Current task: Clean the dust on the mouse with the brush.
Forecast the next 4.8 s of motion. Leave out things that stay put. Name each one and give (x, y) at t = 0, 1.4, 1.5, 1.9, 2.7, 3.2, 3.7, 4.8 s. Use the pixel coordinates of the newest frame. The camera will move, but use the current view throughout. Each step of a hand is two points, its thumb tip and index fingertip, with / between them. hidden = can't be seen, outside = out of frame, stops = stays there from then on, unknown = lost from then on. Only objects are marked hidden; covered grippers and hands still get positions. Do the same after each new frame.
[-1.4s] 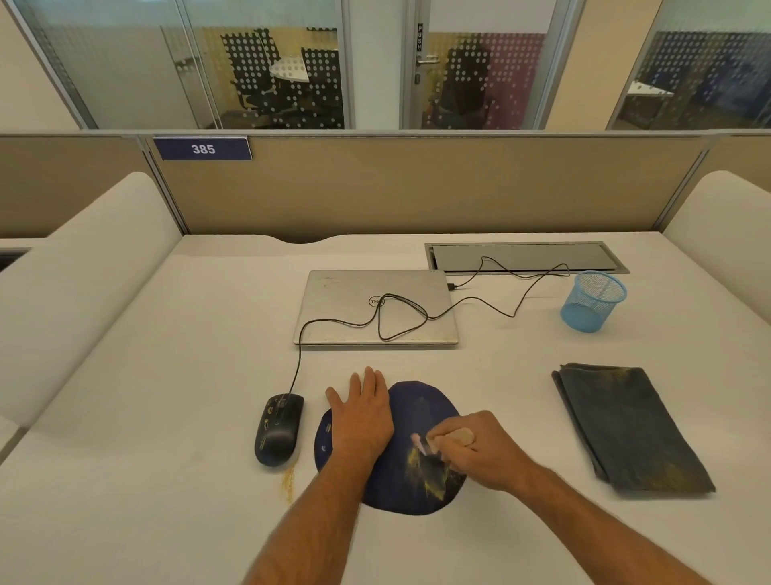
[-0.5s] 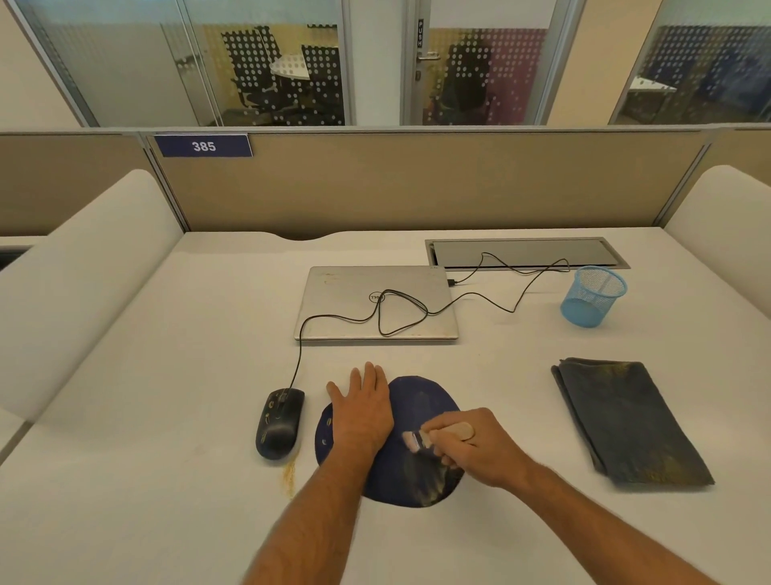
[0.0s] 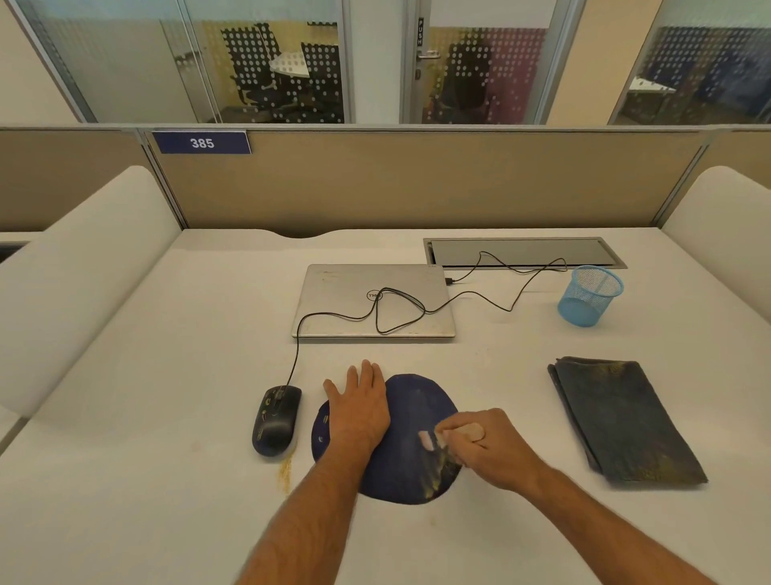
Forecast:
small wooden-handled brush: (448, 437) (488, 455) (483, 427) (473, 430) (469, 457) (451, 428) (440, 449) (439, 408)
right hand: (450, 432)/(441, 446) (479, 444)/(475, 458) (482, 418)/(472, 431) (473, 423)/(463, 435) (461, 446)/(456, 459) (453, 423)/(438, 428) (439, 444)/(426, 453) (429, 412)/(423, 411)

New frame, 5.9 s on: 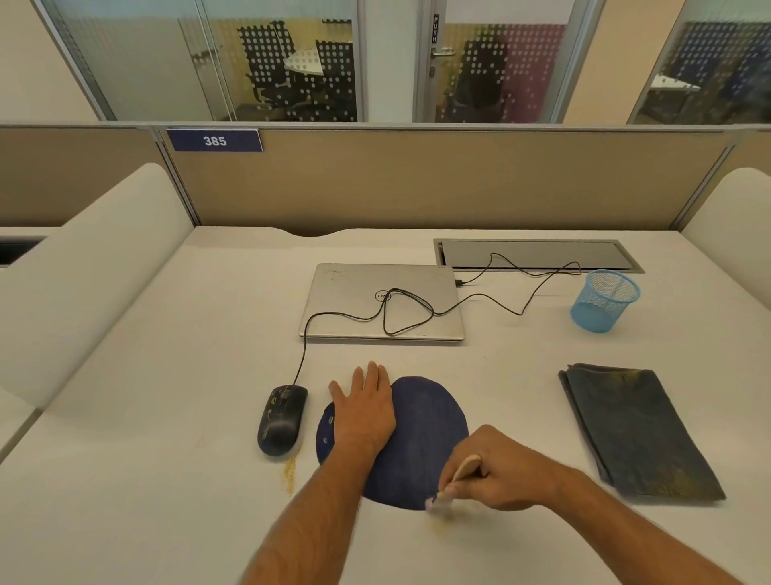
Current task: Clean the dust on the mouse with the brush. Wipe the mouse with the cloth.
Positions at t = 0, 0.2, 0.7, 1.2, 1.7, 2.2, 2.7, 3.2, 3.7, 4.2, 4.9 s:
small wooden-handled brush: (454, 482) (463, 444) (547, 344) (639, 286) (618, 295) (619, 292) (615, 295) (615, 295) (615, 295) (615, 295) hidden
dark grey cloth: (640, 432) (640, 432) (640, 432) (640, 432) (640, 432) (640, 432) (633, 435) (633, 436) (609, 415) (446, 386) (345, 415)
left hand: (387, 399)/(379, 366) (387, 397)/(380, 366) (459, 369)/(450, 340) (524, 354)/(509, 324) (528, 354)/(512, 323) (527, 356)/(511, 326) (520, 357)/(505, 327) (518, 358)/(505, 329) (488, 340)/(471, 301) (334, 341)/(318, 311) (276, 449)/(267, 375)
right hand: (441, 488)/(434, 489) (459, 440)/(448, 443) (551, 347)/(539, 340) (646, 280)/(641, 278) (618, 290)/(614, 288) (613, 313)/(625, 284) (592, 389)/(609, 364) (591, 391)/(598, 368) (607, 373)/(592, 349) (436, 350)/(423, 318) (309, 396)/(278, 378)

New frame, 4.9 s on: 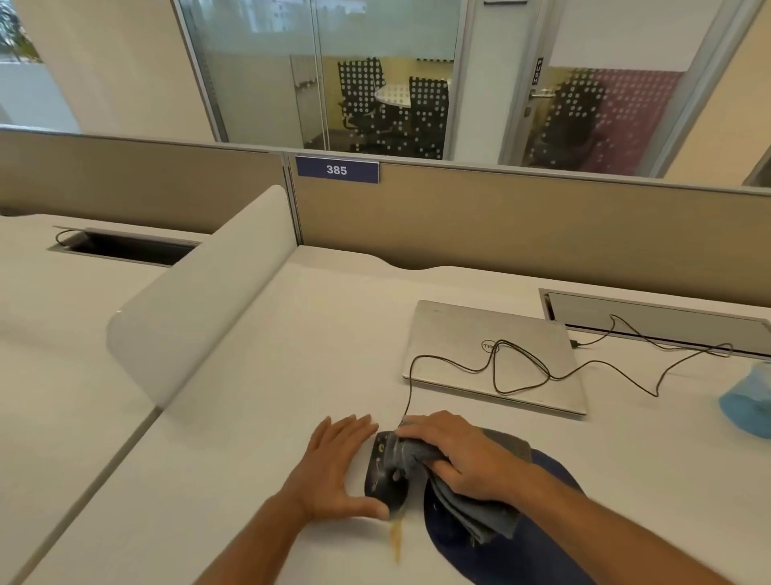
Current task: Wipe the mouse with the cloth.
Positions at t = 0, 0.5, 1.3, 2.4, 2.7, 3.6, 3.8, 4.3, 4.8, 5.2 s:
dark grey cloth: (464, 485) (449, 473) (442, 457) (449, 429) (448, 455) (462, 430) (449, 450) (444, 440) (451, 493) (447, 491)
left hand: (387, 508)/(375, 418) (411, 508)/(361, 478) (406, 500)/(365, 485) (408, 501)/(364, 489) (406, 502)/(363, 492) (407, 500)/(364, 489) (408, 501)/(363, 491) (416, 511)/(365, 480) (362, 460)/(407, 422) (370, 442)/(403, 436)
right hand: (427, 456)/(396, 429) (410, 448)/(380, 434) (405, 426)/(374, 419) (407, 423)/(378, 415) (414, 446)/(375, 437) (419, 431)/(385, 422) (415, 431)/(378, 419) (416, 402)/(383, 389) (414, 484)/(373, 460) (398, 530)/(362, 492)

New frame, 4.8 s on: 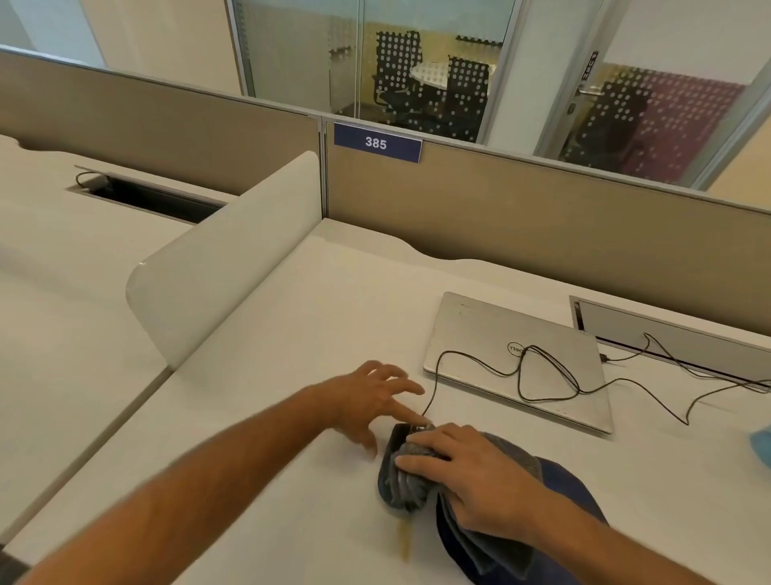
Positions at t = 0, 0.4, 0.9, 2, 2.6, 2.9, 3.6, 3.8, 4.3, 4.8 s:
dark grey cloth: (464, 495) (456, 490) (456, 520) (433, 538) (487, 525) (472, 512) (459, 495) (454, 498) (458, 494) (563, 558)
left hand: (376, 449)/(427, 417) (386, 432)/(420, 430) (385, 429)/(420, 431) (388, 424)/(419, 427) (385, 446)/(443, 438) (392, 433)/(433, 432) (395, 433)/(441, 433) (395, 433)/(441, 437) (392, 435)/(440, 437) (394, 448)/(454, 429)
right hand: (434, 484)/(394, 454) (409, 527)/(376, 483) (414, 564)/(377, 537) (412, 542)/(368, 527) (445, 507)/(408, 476) (432, 499)/(395, 465) (413, 512)/(383, 479) (413, 517)/(381, 489) (410, 510)/(382, 478) (556, 524)/(508, 484)

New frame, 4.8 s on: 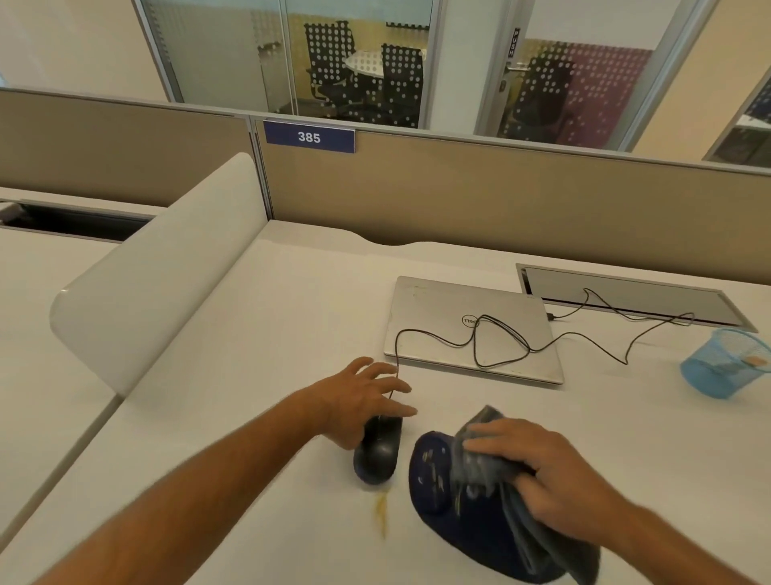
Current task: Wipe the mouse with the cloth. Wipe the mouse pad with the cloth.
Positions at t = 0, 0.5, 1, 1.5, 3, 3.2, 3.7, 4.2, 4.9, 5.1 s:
dark grey cloth: (518, 501) (493, 486) (491, 481) (494, 481) (503, 461) (496, 472) (493, 465) (492, 461) (484, 475) (485, 473)
left hand: (362, 434)/(416, 405) (429, 504)/(421, 419) (428, 511)/(427, 425) (426, 513)/(425, 424) (428, 513)/(424, 424) (427, 513)/(424, 424) (426, 513)/(423, 422) stops
right hand: (511, 473)/(463, 445) (473, 532)/(433, 505) (478, 527)/(435, 504) (480, 513)/(441, 497) (475, 492)/(441, 458) (468, 517)/(433, 488) (466, 503)/(434, 468) (460, 491)/(431, 456) (452, 512)/(418, 483) (456, 514)/(423, 482)

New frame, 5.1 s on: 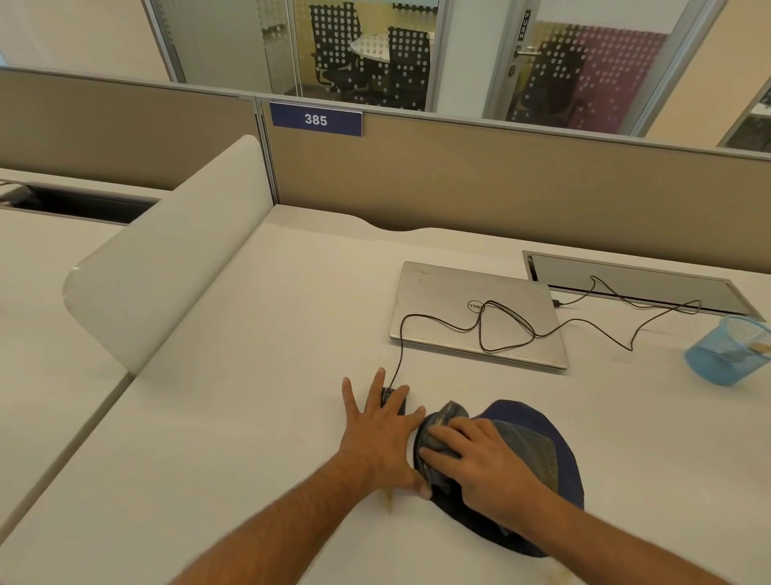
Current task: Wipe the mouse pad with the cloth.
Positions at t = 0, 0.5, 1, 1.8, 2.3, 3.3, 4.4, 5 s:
dark grey cloth: (489, 454) (501, 466) (532, 458) (536, 504) (532, 494) (526, 469) (529, 471) (543, 463)
left hand: (431, 487)/(422, 403) (432, 489)/(422, 402) (436, 487)/(445, 410) (434, 489)/(445, 414) (435, 487)/(445, 411) (436, 490)/(445, 413) (433, 492)/(443, 415) (459, 495)/(469, 426)
right hand: (460, 492)/(427, 461) (472, 464)/(438, 437) (506, 419)/(475, 396) (507, 470)/(470, 463) (495, 557)/(463, 515) (482, 499)/(463, 469) (491, 509)/(459, 479) (496, 447)/(467, 419)

